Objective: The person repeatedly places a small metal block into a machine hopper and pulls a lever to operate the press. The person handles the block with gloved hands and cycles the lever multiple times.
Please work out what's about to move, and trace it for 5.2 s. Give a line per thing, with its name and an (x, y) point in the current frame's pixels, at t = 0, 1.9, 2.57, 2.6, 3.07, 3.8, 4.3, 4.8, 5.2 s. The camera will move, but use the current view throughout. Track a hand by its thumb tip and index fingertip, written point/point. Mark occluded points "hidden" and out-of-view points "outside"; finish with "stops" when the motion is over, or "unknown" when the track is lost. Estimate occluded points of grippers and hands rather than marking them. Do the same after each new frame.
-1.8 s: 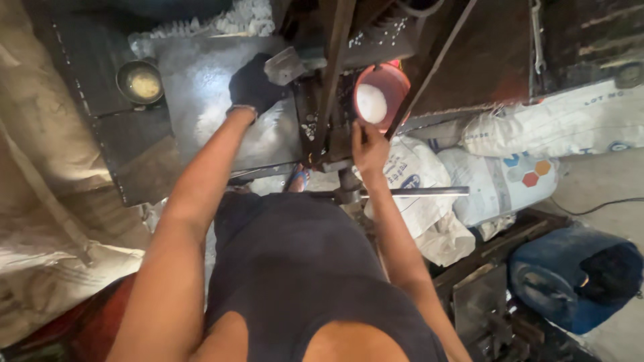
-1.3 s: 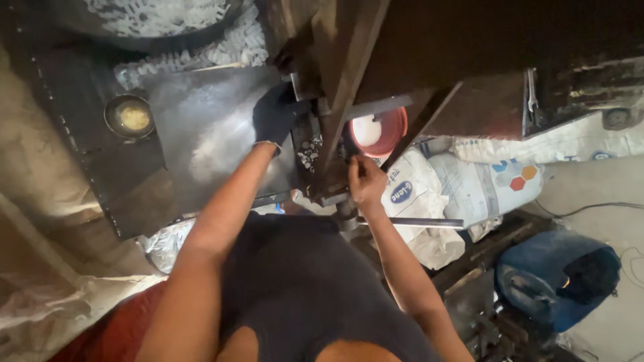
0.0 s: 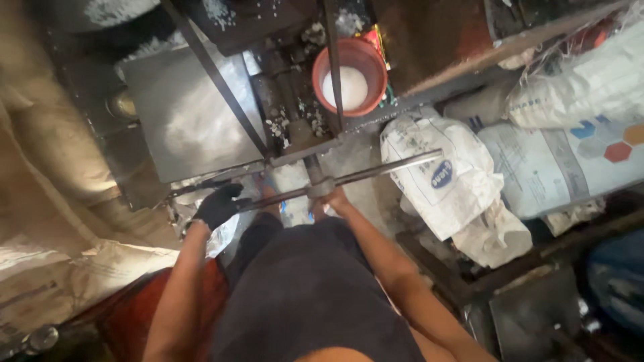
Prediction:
left hand: (247, 198)/(241, 186) (284, 110)/(292, 111) (279, 111)/(287, 112) (279, 112)/(287, 112) (279, 113)/(285, 113) (277, 112)/(284, 112) (273, 124)/(268, 116) (263, 211)/(250, 213) (261, 208)/(255, 205)
right hand: (311, 191)/(314, 173) outside outside outside outside outside outside outside (453, 127)/(444, 137)

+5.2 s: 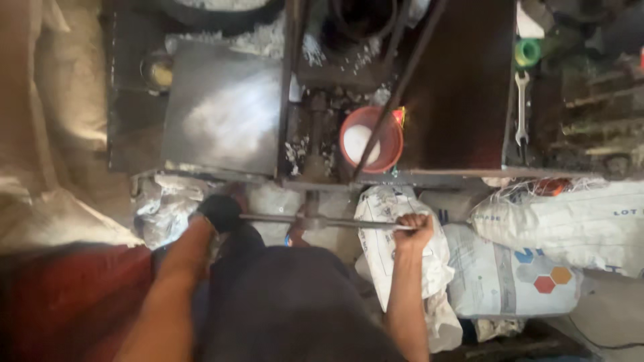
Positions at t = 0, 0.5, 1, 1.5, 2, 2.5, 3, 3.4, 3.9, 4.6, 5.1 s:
metal mold block with pins: (296, 89) (296, 89) (296, 89) (296, 89) (293, 75) (292, 78) (229, 99) (224, 95) (231, 98) stops
flat metal mold plate: hidden hidden hidden hidden hidden hidden (242, 117) (238, 116) (248, 132) hidden hidden
steel T-bar vise handle: (311, 221) (329, 221) (324, 223) stops
left hand: (241, 216)/(235, 210) (260, 212)/(252, 209) (258, 181)/(267, 180) (234, 156)/(234, 152) (322, 101)/(323, 86) (288, 90)/(285, 71) (214, 121)/(204, 106) (193, 146)/(196, 140) (247, 148)/(247, 127) (307, 92)/(309, 84) (223, 122)/(235, 85)
right hand: (435, 212)/(425, 217) (467, 227)/(447, 235) (201, 211)/(200, 207) (253, 174)/(250, 173) (362, 106)/(358, 102) (350, 111)/(352, 109) (242, 151)/(250, 133) (218, 121)/(257, 94) (240, 151)/(255, 129) (332, 149)/(335, 148) (329, 148)/(334, 147)

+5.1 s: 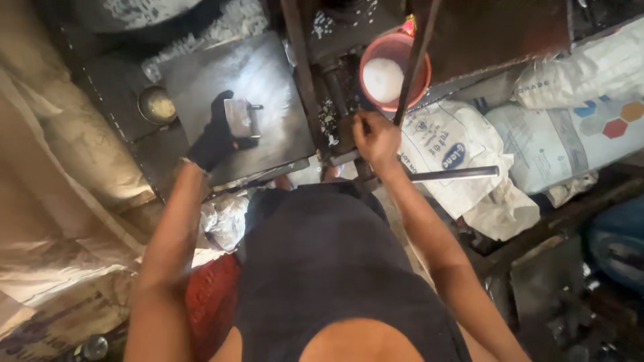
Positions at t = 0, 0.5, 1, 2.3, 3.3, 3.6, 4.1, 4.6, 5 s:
metal mold block with pins: (238, 118) (255, 142) (279, 125) (234, 127) (228, 128) (240, 126) (230, 133) (230, 127) (230, 127)
white molded plastic piece: hidden hidden hidden (248, 134) (262, 125) (212, 37) hidden hidden hidden
left hand: (240, 140)/(230, 97) (264, 134)/(254, 114) (287, 150)/(268, 97) (220, 112)/(220, 107) (204, 146)/(192, 132) (247, 152)/(205, 124) (236, 139)/(222, 135) (261, 160)/(253, 156) (289, 83)/(281, 64)
right hand: (356, 118)/(360, 114) (358, 121)/(358, 117) (359, 118)/(362, 113) (247, 136)/(251, 141) (271, 134)/(267, 137) (215, 43)/(211, 34) (232, 114)/(224, 112) (289, 154)/(288, 147) (350, 119)/(352, 115)

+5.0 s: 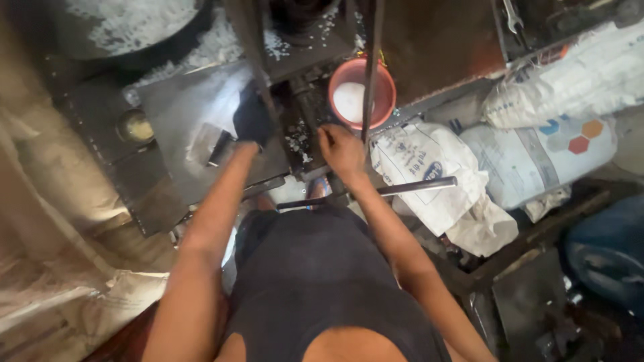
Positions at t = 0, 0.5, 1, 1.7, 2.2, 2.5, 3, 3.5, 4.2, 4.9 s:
metal mold block with pins: (207, 145) (207, 145) (207, 145) (211, 118) (250, 63) (257, 59) (270, 63) (259, 77) stops
flat metal mold plate: hidden hidden (233, 143) (221, 124) (254, 71) hidden hidden hidden hidden hidden
left hand: (264, 98)/(256, 80) (261, 123)/(251, 115) (182, 164)/(176, 155) (224, 137)/(198, 116) (259, 81)/(231, 56) (259, 78)/(245, 65) (271, 80)/(264, 66) (224, 183)/(224, 180) (279, 224)/(268, 218) (289, 223)/(276, 219)
right hand: (321, 130)/(324, 127) (308, 141)/(310, 136) (223, 152)/(240, 125) (303, 136)/(304, 130) (314, 120)/(319, 117) (314, 120)/(320, 123) (315, 120)/(319, 122) (368, 180)/(371, 172) (458, 157)/(446, 148) (431, 124)/(436, 138)

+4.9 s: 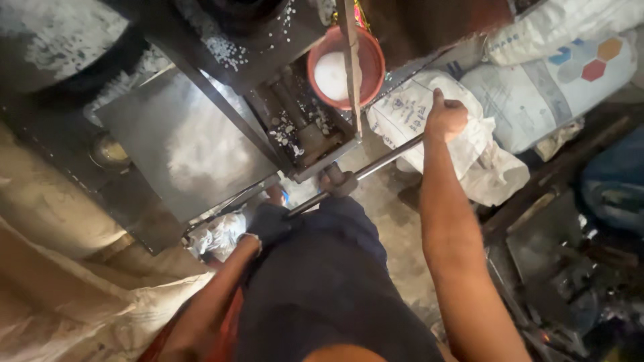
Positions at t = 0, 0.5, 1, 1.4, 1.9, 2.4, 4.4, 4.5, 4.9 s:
left hand: (300, 224)/(287, 220) (279, 140)/(280, 132) (276, 135)/(281, 131) (277, 135)/(284, 131) (277, 134)/(284, 132) (276, 134)/(284, 133) (281, 138)/(284, 128) (283, 137)/(286, 129) (286, 136)/(285, 129)
right hand: (436, 94)/(442, 108) (450, 83)/(453, 86) outside outside outside outside unknown

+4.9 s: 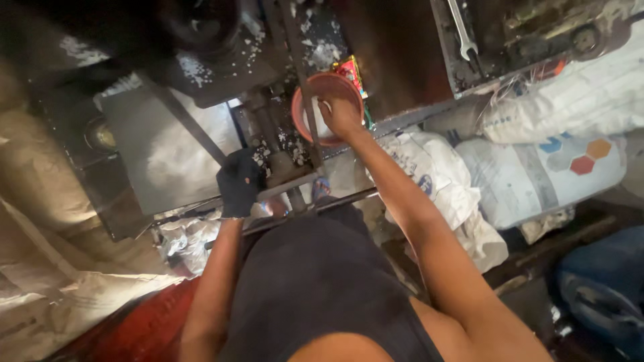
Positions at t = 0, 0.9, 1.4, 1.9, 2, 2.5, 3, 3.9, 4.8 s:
steel T-bar vise handle: (302, 212) (302, 212) (302, 212) (302, 212) (302, 212) (302, 212) (302, 212) (297, 216) (254, 225)
handful of white plastic pellets: hidden (332, 109) (354, 76) outside outside (216, 23) (216, 23) hidden hidden
left hand: (249, 159)/(252, 152) (245, 156)/(248, 151) (249, 161)/(254, 156) (251, 159)/(258, 158) (253, 161)/(258, 159) (257, 160)/(260, 159) (251, 158)/(256, 150) (235, 233)/(229, 226) (258, 227)/(256, 221)
right hand: (320, 103)/(320, 97) (327, 94)/(330, 105) (358, 45)/(356, 65) outside outside outside (323, 104)/(322, 97) (415, 159)/(406, 166) (322, 234)/(323, 250)

